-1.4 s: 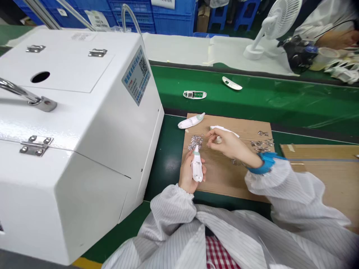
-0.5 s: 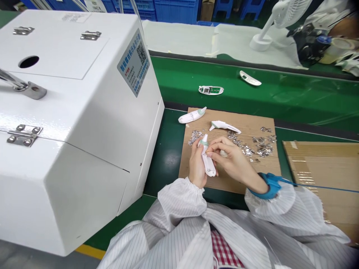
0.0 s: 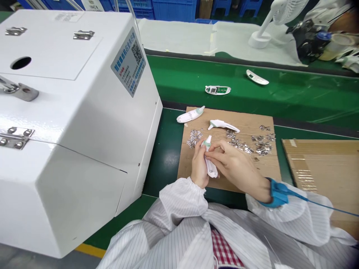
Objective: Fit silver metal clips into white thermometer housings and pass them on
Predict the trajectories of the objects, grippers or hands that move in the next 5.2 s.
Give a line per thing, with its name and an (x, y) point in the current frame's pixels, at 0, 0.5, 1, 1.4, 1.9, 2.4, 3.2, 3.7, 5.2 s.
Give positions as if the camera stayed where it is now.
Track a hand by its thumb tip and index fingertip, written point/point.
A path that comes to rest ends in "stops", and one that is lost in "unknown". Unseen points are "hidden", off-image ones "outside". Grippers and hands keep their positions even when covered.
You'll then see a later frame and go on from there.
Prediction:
white thermometer housing: (210, 161) (219, 163) (219, 163) (218, 164) (220, 154) outside outside stops
white thermometer housing: (218, 90) (218, 90) (218, 90) (218, 90) (218, 90) (218, 90) (223, 135) (213, 144) (217, 154)
screwdriver with cream handle: (230, 152) (245, 151) (242, 151) (245, 151) hidden hidden hidden hidden hidden
small silver metal clip: (206, 155) (218, 159) (217, 159) (217, 160) hidden hidden hidden hidden hidden
left hand: (205, 143)/(206, 138) (218, 148)/(217, 149) (219, 149)/(217, 150) (219, 148)/(218, 149) (214, 137)/(213, 131) (225, 141)/(226, 139) (222, 122)/(222, 120) (210, 131)/(219, 132) (213, 131)/(212, 126)
right hand: (211, 156)/(206, 156) (309, 110)/(281, 148) (280, 124)/(270, 157) (284, 118)/(274, 151) (248, 142)/(254, 151) (352, 152)/outside (235, 140)/(232, 136) (254, 133)/(248, 134) (230, 156)/(221, 155)

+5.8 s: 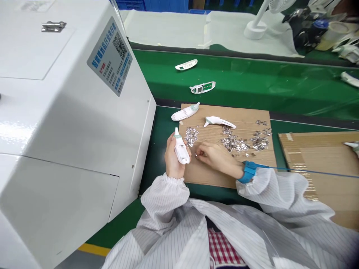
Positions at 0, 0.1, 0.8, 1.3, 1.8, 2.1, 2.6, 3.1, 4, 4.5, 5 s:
white thermometer housing: (181, 149) (184, 150) (203, 157) (207, 156) (210, 158) (209, 158) (209, 158) (208, 158) (300, 137) (358, 149) (356, 156)
white thermometer housing: (203, 87) (203, 87) (203, 87) (203, 87) (203, 87) (203, 87) (203, 87) (203, 87) (203, 87) (290, 83) (265, 64)
screwdriver with cream handle: hidden hidden hidden hidden (228, 145) (226, 147) (236, 147) (237, 145) hidden hidden hidden
small silver metal clip: (196, 155) (198, 156) (202, 151) (205, 154) (208, 154) (207, 154) (208, 155) (207, 155) hidden hidden hidden
left hand: (176, 135)/(178, 132) (178, 137)/(180, 132) (200, 137)/(200, 132) (205, 142)/(209, 146) (207, 145)/(208, 145) (207, 144)/(209, 147) (207, 144)/(207, 144) (207, 145)/(207, 145) (280, 105)/(295, 93) (272, 92)/(278, 97) (272, 56)/(271, 49)
right hand: (200, 155)/(199, 157) (200, 153)/(203, 156) (204, 151)/(208, 153) (248, 121)/(241, 139) (283, 103)/(259, 141) (268, 112)/(253, 148) (288, 101)/(265, 137) (291, 100)/(269, 139) (304, 146)/(302, 155) (313, 149)/(310, 149) (269, 127)/(263, 125)

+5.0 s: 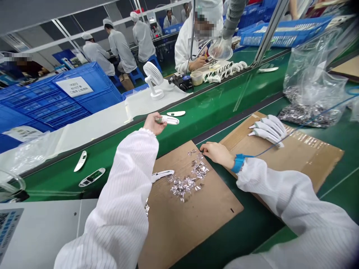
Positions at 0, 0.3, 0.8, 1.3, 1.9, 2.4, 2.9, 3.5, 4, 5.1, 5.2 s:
white thermometer housing: (167, 120) (158, 133) (166, 188) (184, 201) (183, 202) (168, 230) (167, 224) (174, 214) (182, 214) stops
screwdriver with cream handle: hidden hidden hidden hidden hidden hidden hidden hidden outside (119, 266) (119, 268)
small silver metal clip: hidden (201, 152) (194, 158) (167, 212) (163, 216) hidden hidden hidden hidden hidden hidden
left hand: (164, 118)/(161, 116) (155, 131)/(155, 132) (157, 181)/(159, 173) (160, 196)/(166, 198) (159, 200)/(167, 205) (143, 230)/(149, 227) (140, 225)/(146, 225) (143, 215)/(150, 214) (158, 217)/(162, 215) stops
right hand: (205, 152)/(201, 151) (202, 152)/(201, 152) (196, 160)/(196, 160) (172, 213)/(169, 217) (175, 220)/(163, 221) (152, 199)/(154, 199) (150, 200)/(152, 200) (151, 229)/(156, 227) (99, 232)/(136, 243) (106, 227)/(140, 241) (106, 232)/(138, 244)

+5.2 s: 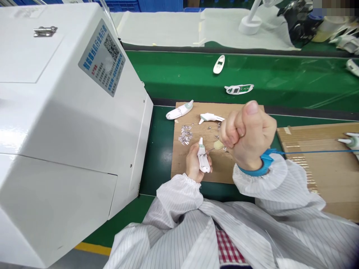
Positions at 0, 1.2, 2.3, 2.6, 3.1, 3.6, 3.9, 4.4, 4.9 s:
white thermometer housing: (203, 158) outside hidden hidden hidden hidden hidden hidden hidden
white thermometer housing: (239, 90) (267, 84) (244, 138) (218, 136) (216, 146) (215, 150) (208, 148) (192, 155) (200, 152)
screwdriver with cream handle: (219, 145) hidden hidden hidden (241, 158) (230, 151) hidden hidden hidden
left hand: (199, 144)/(202, 146) (253, 91)/(260, 82) (240, 151)/(239, 149) (215, 146)/(210, 127) (211, 127)/(207, 121) (207, 130)/(207, 122) (202, 131)/(202, 124) (189, 137)/(190, 134) (194, 131)/(198, 128)
right hand: (250, 103)/(242, 139) (341, 138)/(330, 146) (235, 142)/(232, 144) (223, 150)/(220, 153) (222, 139)/(222, 136) (217, 146)/(214, 146) (218, 150)/(207, 145) (211, 127)/(211, 129) (201, 146)/(199, 147)

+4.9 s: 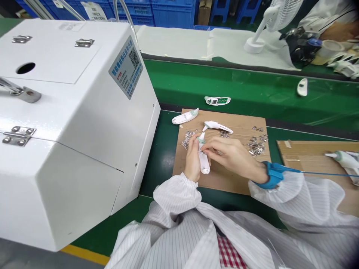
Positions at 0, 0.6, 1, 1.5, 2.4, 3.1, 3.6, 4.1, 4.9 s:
white thermometer housing: (204, 157) (207, 158) (211, 160) (210, 160) (210, 159) (330, 157) (334, 161) stops
white thermometer housing with green batteries: (218, 101) (218, 101) (218, 101) (218, 101) (218, 101) (286, 101) (278, 91) (237, 137) (211, 153)
small silver metal clip: hidden hidden hidden hidden hidden hidden (265, 135) (264, 137) (215, 149)
left hand: (199, 137)/(202, 134) (199, 140)/(207, 139) (207, 145)/(208, 146) (208, 147)/(207, 147) (206, 144)/(208, 142) (268, 111)/(273, 113) (264, 82)/(259, 87) (209, 124)/(216, 127) (207, 131)/(208, 127)
right hand: (205, 151)/(202, 153) (209, 151)/(203, 154) (274, 112)/(243, 142) (253, 121)/(238, 151) (317, 111)/(296, 145) (330, 166)/(345, 168) (268, 136)/(265, 136) (266, 139)/(263, 141) (218, 150)/(213, 148)

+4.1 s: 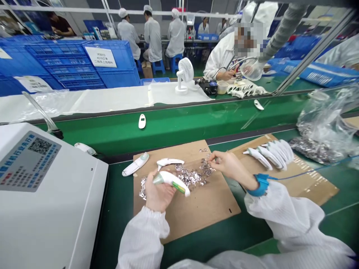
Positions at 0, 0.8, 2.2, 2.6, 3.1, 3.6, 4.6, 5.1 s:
white thermometer housing with green batteries: (173, 182) (158, 206) (143, 137) stops
white thermometer housing: (85, 149) (85, 149) (130, 146) (140, 142) (168, 199) (163, 202) (140, 215) (147, 215)
screwdriver with cream handle: hidden (184, 191) (217, 184) (218, 190) (187, 190) (176, 192) (171, 190) (168, 190)
small silver metal clip: (208, 161) (167, 195) (199, 172) (199, 174) (168, 191) (162, 198) hidden hidden
small silver metal clip: hidden hidden hidden hidden hidden hidden (158, 183) (152, 196)
left hand: (159, 168)/(165, 170) (153, 181)/(159, 172) (135, 143)/(134, 142) (147, 135)/(140, 129) (160, 177)/(165, 169) (158, 180)/(163, 175) (133, 199)/(137, 196) (154, 195)/(155, 189)
right hand: (210, 162)/(209, 164) (169, 196)/(166, 194) (201, 176)/(200, 174) (201, 176)/(201, 174) (170, 191)/(168, 190) (168, 202)/(162, 200) (160, 181)/(159, 182) (153, 196)/(157, 198)

